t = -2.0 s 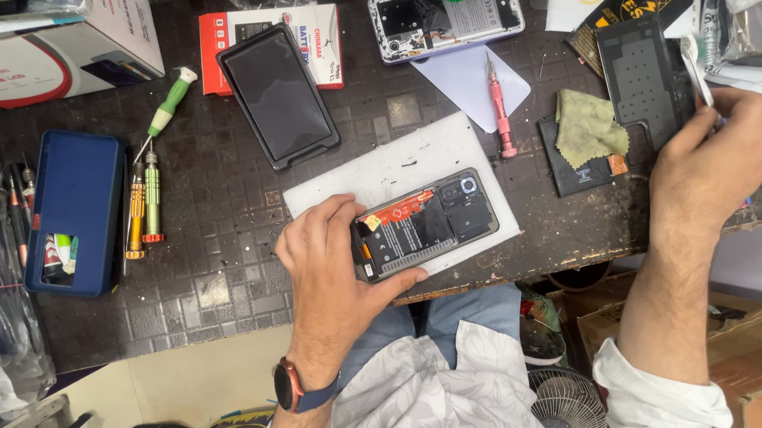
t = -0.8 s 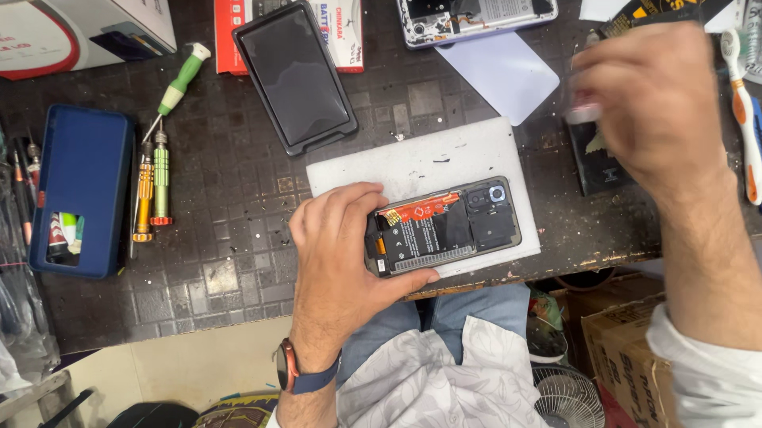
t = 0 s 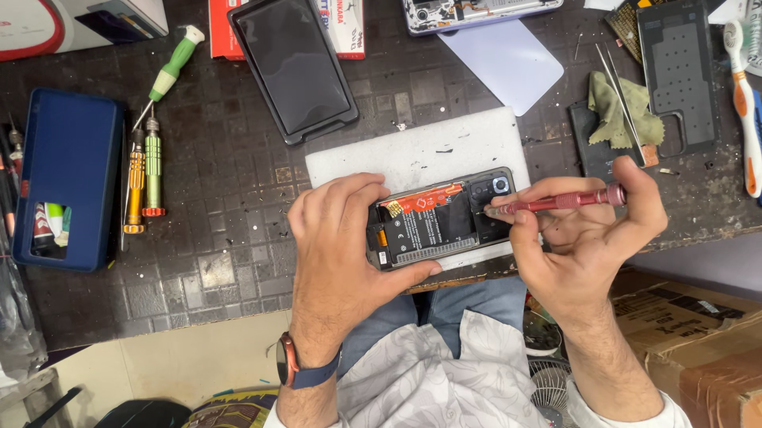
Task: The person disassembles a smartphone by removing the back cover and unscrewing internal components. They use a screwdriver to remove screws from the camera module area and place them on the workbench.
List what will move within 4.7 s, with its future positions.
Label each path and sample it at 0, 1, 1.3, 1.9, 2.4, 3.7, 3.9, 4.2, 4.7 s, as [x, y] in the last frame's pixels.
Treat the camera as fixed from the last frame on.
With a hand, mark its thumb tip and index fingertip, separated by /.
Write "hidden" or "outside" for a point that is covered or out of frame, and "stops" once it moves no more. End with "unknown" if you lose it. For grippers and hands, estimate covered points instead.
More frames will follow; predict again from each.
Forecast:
pink precision screwdriver: [560, 201] [493, 216] [512, 207] [499, 211] [554, 193] [556, 190] [555, 190] [556, 191] [638, 182]
left hand: [436, 272]/[383, 194] [437, 273]/[383, 193] [435, 273]/[387, 193] [437, 272]/[389, 193] [310, 243]/[279, 227] [261, 229]/[249, 234] [258, 227]/[255, 235] [235, 228]/[243, 236] [253, 260]/[290, 270]
right hand: [526, 208]/[613, 169] [503, 234]/[518, 205] [515, 223]/[559, 195] [498, 228]/[522, 201] [513, 196]/[584, 158] [522, 192]/[584, 155] [522, 193]/[584, 156] [524, 193]/[585, 157] [592, 179]/[695, 169]

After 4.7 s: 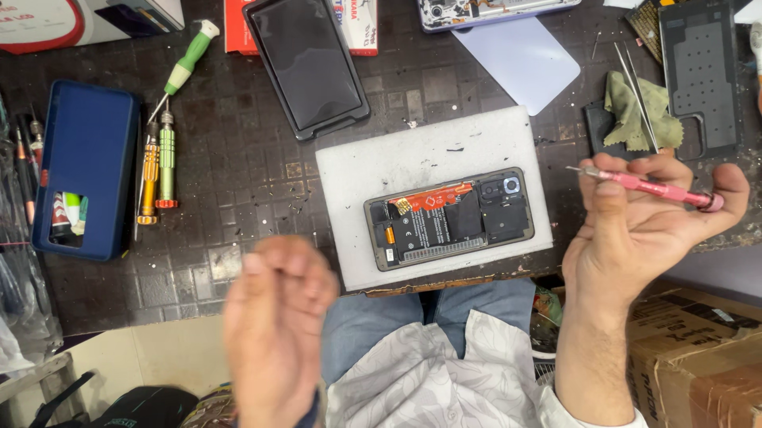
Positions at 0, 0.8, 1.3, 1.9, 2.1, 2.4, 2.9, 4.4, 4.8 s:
pink precision screwdriver: [649, 188] [555, 268] [548, 254] [545, 276] [560, 262] [618, 222] [633, 203] [443, 212] [436, 228]
left hand: [255, 259]/[292, 270] [436, 226]/[458, 236] [434, 222]/[455, 233] [439, 226]/[458, 231] [432, 223]/[461, 230] [419, 237]/[463, 249] [324, 221]/[347, 237] [419, 286]/[376, 237] [413, 283]/[376, 235]
right hand: [600, 183]/[709, 175] [496, 247]/[618, 264] [497, 234]/[607, 249] [485, 240]/[588, 275] [505, 238]/[660, 258] [591, 216]/[752, 222] [599, 194]/[744, 204] [413, 229]/[470, 175] [411, 241]/[463, 193]

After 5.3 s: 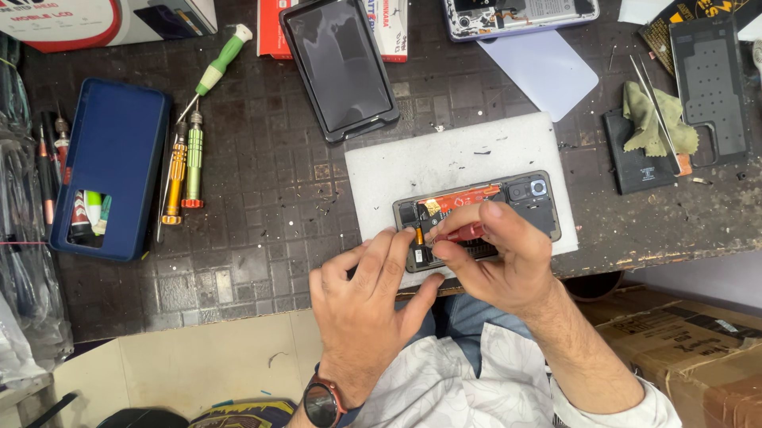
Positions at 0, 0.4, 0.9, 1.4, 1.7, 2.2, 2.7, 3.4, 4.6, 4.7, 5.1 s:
pink precision screwdriver: [464, 233] [454, 246] hidden hidden hidden hidden hidden hidden [598, 212] [619, 209] [601, 206]
left hand: [437, 277]/[405, 230] [432, 275]/[406, 230] [435, 275]/[407, 232] [430, 273]/[405, 233] [430, 274]/[406, 233] [430, 272]/[405, 233] [430, 275]/[400, 238] [428, 276]/[402, 236] [294, 187]/[278, 189] [291, 182]/[276, 185] [419, 246]/[441, 269]
right hand: [438, 249]/[487, 200] [430, 282]/[434, 252] [472, 259]/[483, 224] [456, 260]/[474, 218] [474, 258]/[477, 219] [448, 263]/[458, 215] [461, 259]/[442, 217] [440, 270]/[430, 244] [568, 204]/[664, 197] [589, 196]/[695, 190] [573, 208]/[683, 173]

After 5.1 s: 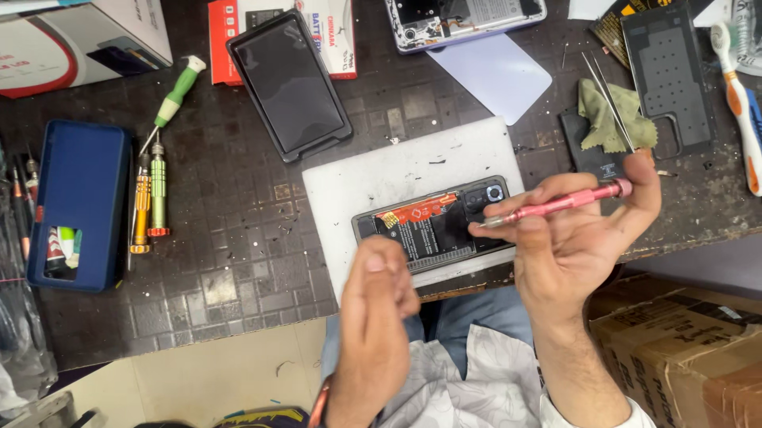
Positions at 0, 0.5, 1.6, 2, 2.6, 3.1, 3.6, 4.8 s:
pink precision screwdriver: [560, 203] [594, 256] [551, 294] [578, 278] [558, 202] [528, 201] [536, 202] [543, 185]
left hand: [375, 257]/[400, 279] [429, 252]/[458, 264] [436, 256]/[454, 273] [432, 252]/[466, 252] [480, 176]/[461, 163] [480, 171]/[456, 168] stops
right hand: [530, 208]/[640, 164] [565, 264]/[687, 210] [491, 273]/[606, 267] [525, 270]/[684, 258] [518, 206]/[625, 176] [502, 211]/[564, 181] [535, 214]/[567, 197] [531, 209]/[585, 188]

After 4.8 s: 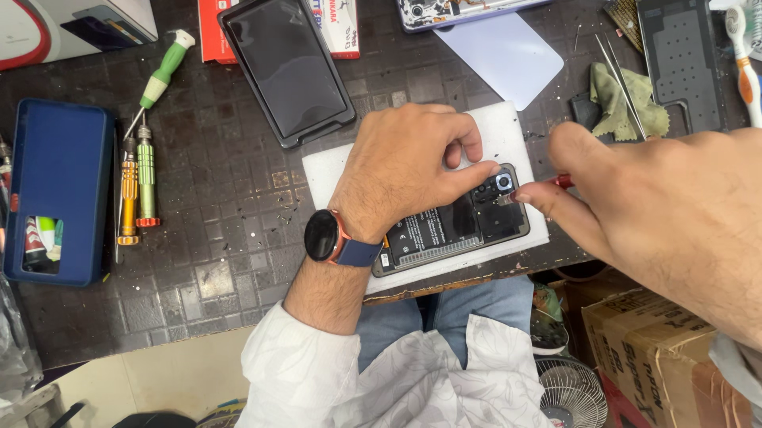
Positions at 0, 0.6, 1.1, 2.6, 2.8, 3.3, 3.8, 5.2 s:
pink precision screwdriver: [557, 182] [525, 198] [549, 206] [610, 212] [605, 218] [543, 215] [573, 212] [574, 194]
right hand: [544, 206]/[601, 185] [514, 219]/[538, 188] [536, 220]/[568, 186] [566, 213]/[654, 200] [560, 217]/[647, 201] [554, 232]/[569, 202] [583, 229]/[613, 202] [551, 205]/[590, 163]

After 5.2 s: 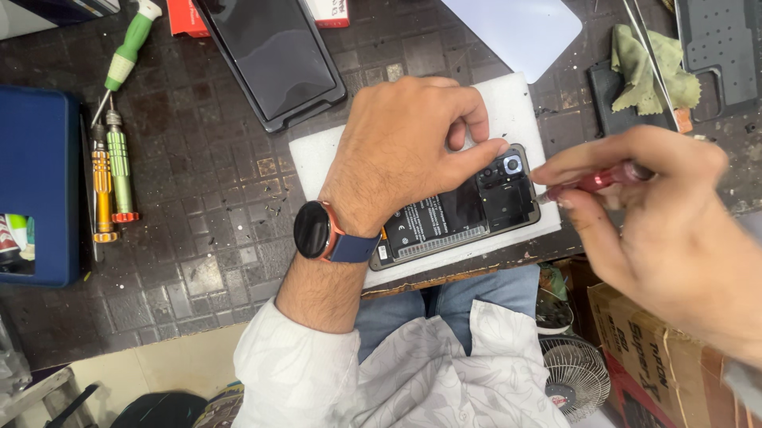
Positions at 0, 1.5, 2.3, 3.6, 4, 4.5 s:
pink precision screwdriver: [592, 182] [563, 230] [582, 215] hidden [249, 103] [628, 129]
left hand: [501, 150]/[467, 140] [498, 146]/[465, 139] [499, 146]/[464, 139] [487, 137]/[461, 137] [495, 136]/[469, 128] [493, 133]/[466, 128]
right hand: [563, 192]/[614, 147] [563, 233]/[595, 221] [570, 238]/[605, 192] [163, 215]/[84, 158] [247, 145]/[280, 18] [580, 143]/[685, 101]

